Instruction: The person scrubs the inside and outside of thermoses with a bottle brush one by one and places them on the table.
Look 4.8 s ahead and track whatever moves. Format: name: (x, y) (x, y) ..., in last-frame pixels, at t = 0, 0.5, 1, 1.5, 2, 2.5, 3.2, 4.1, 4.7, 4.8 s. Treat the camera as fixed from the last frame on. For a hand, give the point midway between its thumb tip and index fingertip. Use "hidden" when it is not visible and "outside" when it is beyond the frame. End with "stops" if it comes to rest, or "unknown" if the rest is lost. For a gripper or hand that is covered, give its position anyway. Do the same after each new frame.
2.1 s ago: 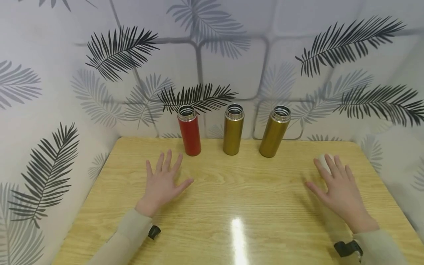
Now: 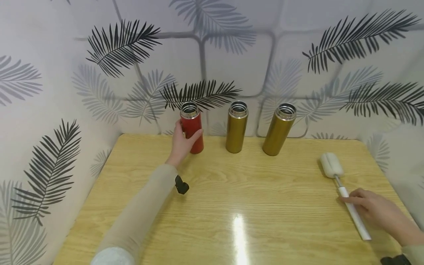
red thermos: (193, 130) (193, 131) (205, 145) (226, 161) (241, 166) (243, 170) stops
white sponge bottle brush: (344, 192) (343, 193) (343, 184) (334, 179) (331, 161) (337, 143) (302, 131) (294, 118) (280, 123) (281, 124)
left hand: (196, 124) (197, 125) (207, 138) (228, 153) (243, 159) (245, 162) stops
right hand: (337, 198) (331, 198) (333, 185) (323, 175) (319, 159) (326, 136) (298, 126) (306, 96) (284, 107) (285, 109)

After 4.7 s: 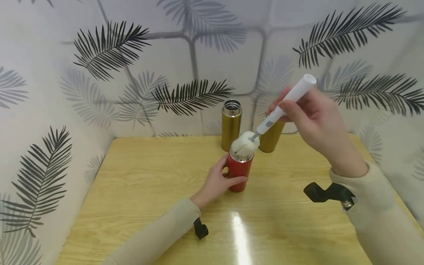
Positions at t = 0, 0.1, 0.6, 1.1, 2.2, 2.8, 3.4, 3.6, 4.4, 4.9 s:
red thermos: (239, 169) (239, 169) (232, 159) (232, 157) (230, 156) (241, 155) (237, 158) (237, 158) (238, 156) (235, 158)
white sponge bottle brush: (270, 121) (270, 121) (284, 120) (277, 129) (276, 137) (265, 142) stops
left hand: (242, 162) (242, 163) (237, 157) (235, 156) (231, 156) (240, 155) (238, 158) stops
right hand: (275, 104) (277, 106) (297, 105) (287, 117) (297, 120) (275, 134) (278, 137) (282, 135) (277, 135) (281, 131)

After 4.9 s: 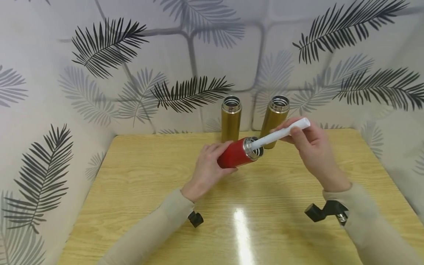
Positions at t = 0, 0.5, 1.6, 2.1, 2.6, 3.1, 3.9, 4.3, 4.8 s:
red thermos: (235, 155) (235, 154) (232, 152) (231, 153) (229, 152) (229, 151) (224, 151) (225, 153) (226, 154)
white sponge bottle brush: (263, 141) (262, 142) (282, 132) (289, 130) (292, 128) (297, 126) (311, 115) (294, 120) (298, 119)
left hand: (234, 153) (235, 154) (233, 152) (232, 153) (229, 151) (229, 151) (222, 150) (224, 152) (225, 154)
right hand: (280, 127) (280, 128) (308, 114) (316, 111) (321, 110) (327, 108) (347, 103) (329, 110) (329, 110)

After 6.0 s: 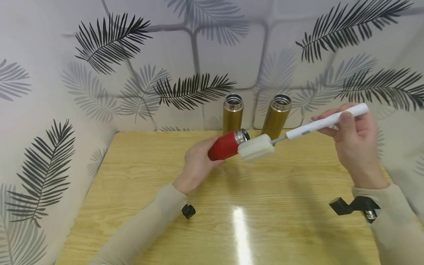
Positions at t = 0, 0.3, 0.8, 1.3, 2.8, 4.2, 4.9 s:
red thermos: (224, 146) (229, 153) (231, 153) (227, 150) (224, 152) (222, 144) (220, 141)
white sponge bottle brush: (300, 131) (294, 120) (300, 117) (304, 123) (281, 129) (268, 156) (270, 160)
left hand: (224, 147) (229, 152) (230, 152) (227, 150) (223, 141) (217, 134) (213, 132)
right hand: (330, 114) (327, 108) (330, 107) (331, 109) (307, 139) (274, 160) (274, 161)

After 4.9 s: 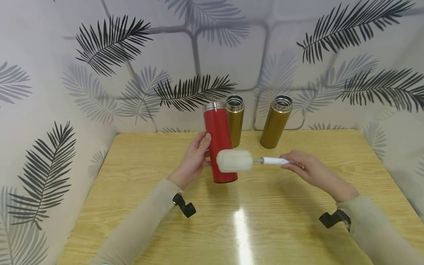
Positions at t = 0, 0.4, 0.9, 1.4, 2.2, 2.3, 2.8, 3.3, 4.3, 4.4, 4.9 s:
red thermos: (221, 143) (226, 150) (227, 154) (224, 149) (222, 144) (222, 145) (224, 151) (224, 151) (220, 141) (219, 139) (224, 143)
white sponge bottle brush: (271, 161) (275, 151) (277, 135) (274, 152) (273, 160) (275, 153) (277, 140) (275, 138) (271, 167) (272, 170) (276, 157)
left hand: (214, 133) (222, 140) (226, 144) (220, 141) (217, 136) (218, 138) (224, 144) (222, 144) (218, 136) stops
right hand: (275, 163) (279, 154) (283, 143) (278, 157) (277, 161) (278, 156) (282, 145) (280, 145) (276, 167) (277, 168) (279, 158)

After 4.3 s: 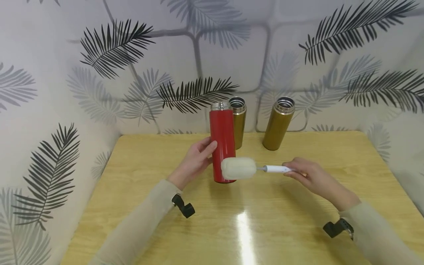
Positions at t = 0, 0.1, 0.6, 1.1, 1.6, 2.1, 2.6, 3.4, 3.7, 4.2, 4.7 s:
red thermos: (223, 143) (221, 141) (226, 145) (227, 153) (230, 152) (228, 150) (222, 142) (224, 144) (226, 150) stops
white sponge bottle brush: (274, 169) (274, 173) (278, 159) (280, 146) (283, 140) (278, 151) (276, 163) (278, 160) (279, 152) (283, 138) (277, 150)
left hand: (220, 138) (220, 137) (220, 138) (227, 147) (228, 146) (224, 144) (219, 138) (219, 141) (224, 145) stops
right hand: (279, 169) (279, 171) (282, 160) (284, 150) (287, 144) (281, 156) (280, 166) (281, 161) (282, 155) (287, 144) (280, 154)

